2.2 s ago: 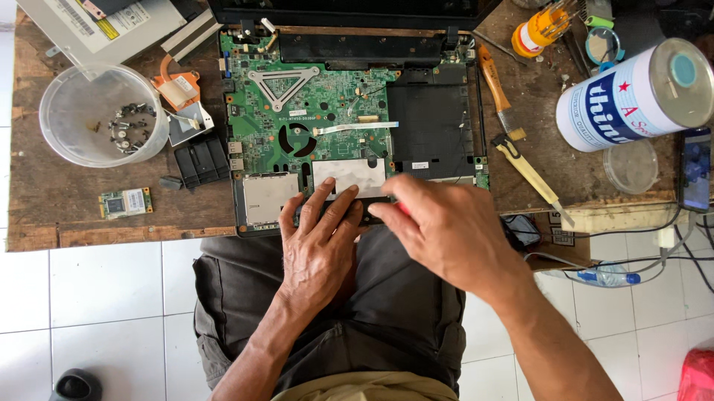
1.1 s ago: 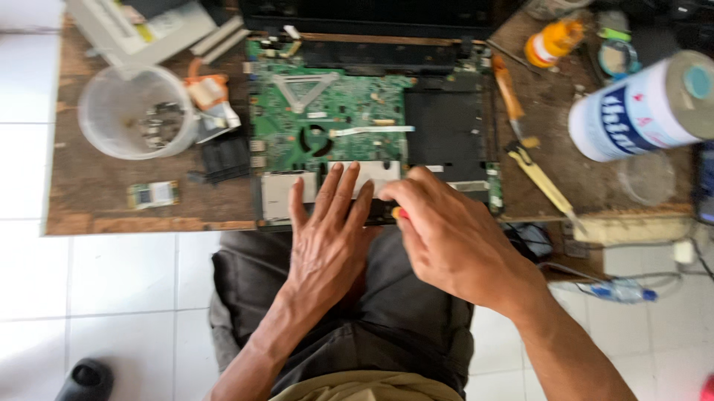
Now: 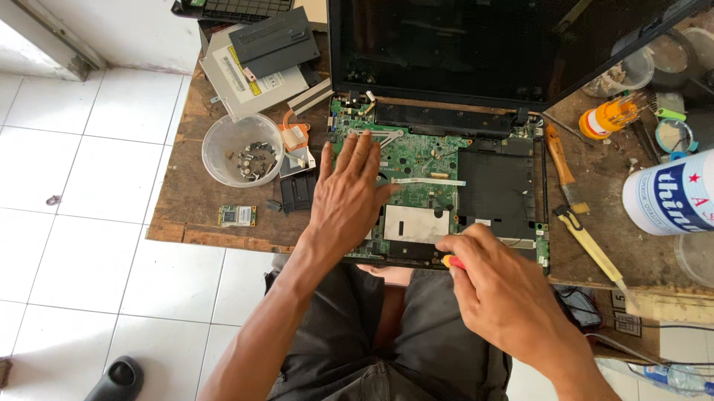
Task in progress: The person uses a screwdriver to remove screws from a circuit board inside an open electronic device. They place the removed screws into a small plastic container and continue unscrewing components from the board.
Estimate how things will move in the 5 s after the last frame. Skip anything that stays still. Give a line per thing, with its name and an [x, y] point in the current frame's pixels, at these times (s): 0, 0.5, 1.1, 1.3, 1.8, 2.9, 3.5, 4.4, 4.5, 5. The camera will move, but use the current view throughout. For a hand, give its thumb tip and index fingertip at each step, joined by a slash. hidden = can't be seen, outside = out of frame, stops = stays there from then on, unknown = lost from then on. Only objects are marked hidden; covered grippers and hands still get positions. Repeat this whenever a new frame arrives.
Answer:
right hand: [456, 268]/[440, 249] [452, 265]/[440, 248] [438, 256]/[461, 253] [455, 262]/[450, 249] [435, 255]/[447, 250] [445, 256]/[445, 248] [450, 273]/[447, 255] [451, 279]/[462, 265] [455, 270]/[464, 271] [453, 267]/[458, 253]

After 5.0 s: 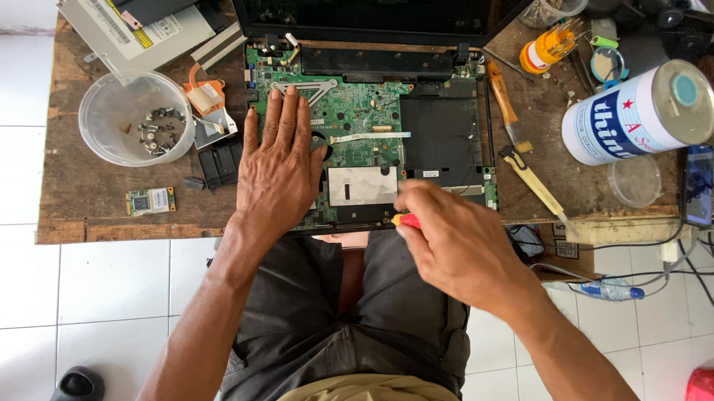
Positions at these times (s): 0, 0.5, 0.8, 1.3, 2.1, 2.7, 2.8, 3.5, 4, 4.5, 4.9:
red and yellow screwdriver: [407, 221] [400, 223] [421, 219] [477, 180] [451, 164] stops
left hand: [326, 149]/[305, 100] [327, 149]/[305, 101] [323, 152]/[307, 107] [233, 239]/[223, 208] [280, 242]/[261, 221] [270, 238]/[261, 222] [269, 244]/[253, 222] [148, 138]/[150, 148] [154, 129]/[152, 143] [163, 128]/[161, 134] [176, 121]/[168, 120]
right hand: [401, 225]/[404, 210] [395, 227]/[396, 222] [403, 229]/[403, 209] [470, 188]/[473, 165] [444, 180]/[446, 163] [448, 181]/[448, 168] stops

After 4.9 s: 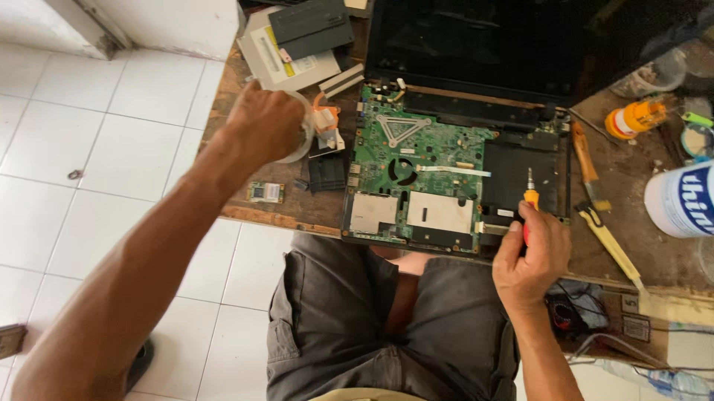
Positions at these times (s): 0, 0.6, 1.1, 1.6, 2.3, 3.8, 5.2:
red and yellow screwdriver: [530, 207] [533, 201] [533, 202] [550, 214] [539, 231] [502, 239] [506, 229]
left hand: [290, 132]/[284, 131] [283, 144]/[274, 138] [282, 143]/[277, 139] [270, 108]/[273, 101] [415, 203]/[420, 201] [444, 222]/[461, 221] [444, 232]/[440, 202]
right hand: [518, 221]/[521, 207] [520, 220]/[521, 204] [521, 219]/[524, 203] [540, 227]/[547, 209] [537, 236]/[544, 218] [492, 242]/[500, 226] [501, 230]/[514, 211]

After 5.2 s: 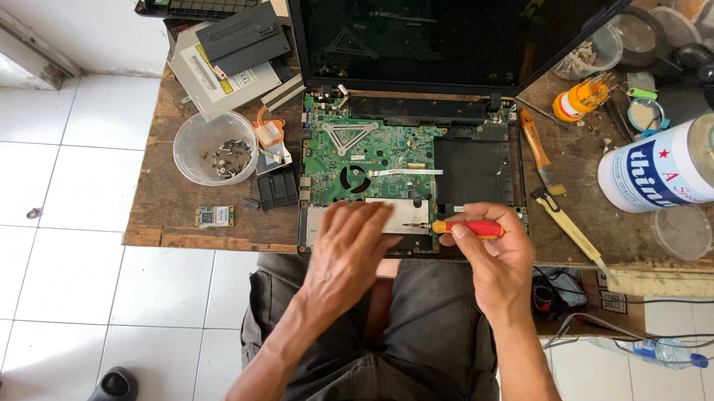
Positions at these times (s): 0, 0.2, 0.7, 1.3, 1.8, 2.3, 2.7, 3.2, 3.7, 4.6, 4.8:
red and yellow screwdriver: [462, 227] [466, 225] [473, 227] [410, 247] [426, 238] [473, 229] [493, 228] [504, 209] [503, 210] stops
left hand: [400, 237]/[391, 207] [381, 255]/[363, 229] [379, 277]/[375, 258] [399, 298]/[392, 269] [376, 273]/[361, 240] [347, 238]/[363, 220] [389, 237]/[387, 205] [389, 231]/[383, 202] [381, 219]/[372, 178] [416, 225]/[422, 207] [413, 226]/[421, 207]
right hand: [457, 228]/[468, 208] [464, 226]/[473, 209] [468, 230]/[479, 211] [403, 255]/[399, 228] [419, 246]/[420, 215] [469, 232]/[477, 204] [488, 233]/[502, 202] [503, 211]/[516, 187] [502, 213]/[515, 188] stops

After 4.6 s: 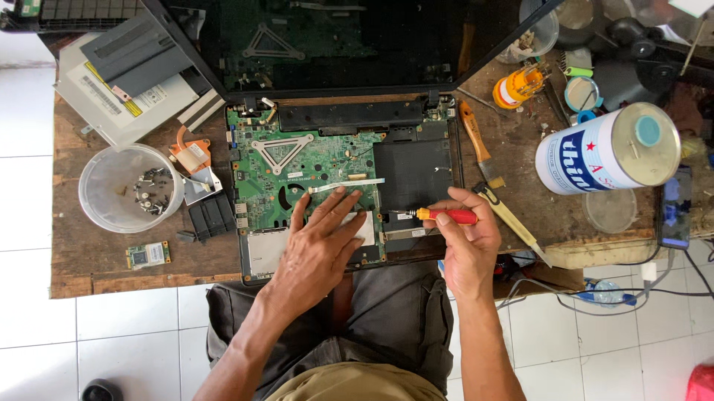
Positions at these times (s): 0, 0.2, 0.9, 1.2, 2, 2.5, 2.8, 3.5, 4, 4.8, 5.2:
red and yellow screwdriver: [441, 215] [441, 215] [443, 218] [443, 222] [451, 225] [480, 218] [543, 221] [524, 229] [515, 225] [514, 230] [503, 227]
thin black wire with white plug: [436, 178] [436, 178] [436, 178] [436, 178] [436, 178] [436, 178] [436, 178] [436, 178] [424, 181] [405, 186] [415, 179]
left hand: [362, 241]/[367, 220] [359, 241]/[366, 219] [360, 243]/[366, 219] [363, 249]/[367, 218] [364, 248]/[368, 217] [364, 246]/[368, 216] [366, 244]/[370, 216] [395, 267]/[413, 227] [396, 283]/[413, 257] [369, 248]/[368, 247] [332, 235]/[306, 192]
right hand: [439, 217]/[450, 192] [439, 217]/[451, 192] [436, 222]/[446, 195] [437, 226]/[445, 200] [446, 228]/[458, 203] [478, 221]/[493, 195] [545, 224]/[565, 206] [527, 232]/[545, 213] [516, 231]/[534, 207] [516, 234]/[532, 212] [506, 232]/[518, 208]

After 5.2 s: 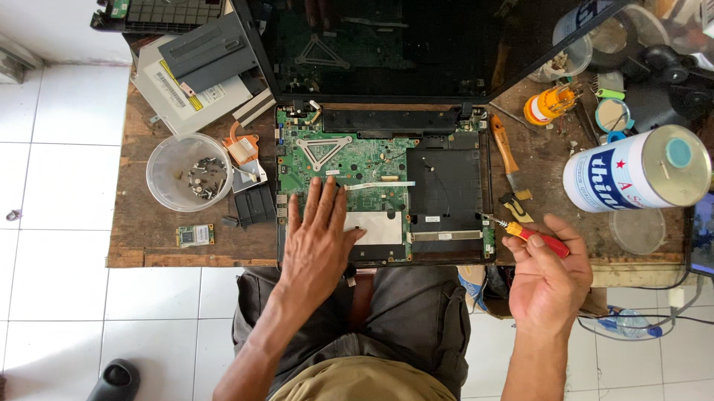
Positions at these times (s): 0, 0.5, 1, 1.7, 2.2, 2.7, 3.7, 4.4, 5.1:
red and yellow screwdriver: [530, 236] [517, 233] [500, 222] [463, 196] [436, 201] [467, 201] [699, 166] [684, 165] [693, 178]
left hand: [363, 231]/[342, 189] [319, 195]/[298, 157] [346, 179]/[319, 140] [347, 169]/[320, 134] [358, 200]/[351, 176] [336, 226]/[328, 194] [342, 228]/[334, 195] [341, 224]/[335, 195] [325, 215]/[318, 184]
right hand: [534, 241]/[547, 219] [521, 237]/[533, 216] [503, 224]/[513, 205] [466, 198]/[474, 179] [441, 202]/[443, 188] [467, 205]/[478, 205] [694, 168]/outside [688, 172]/outside outside

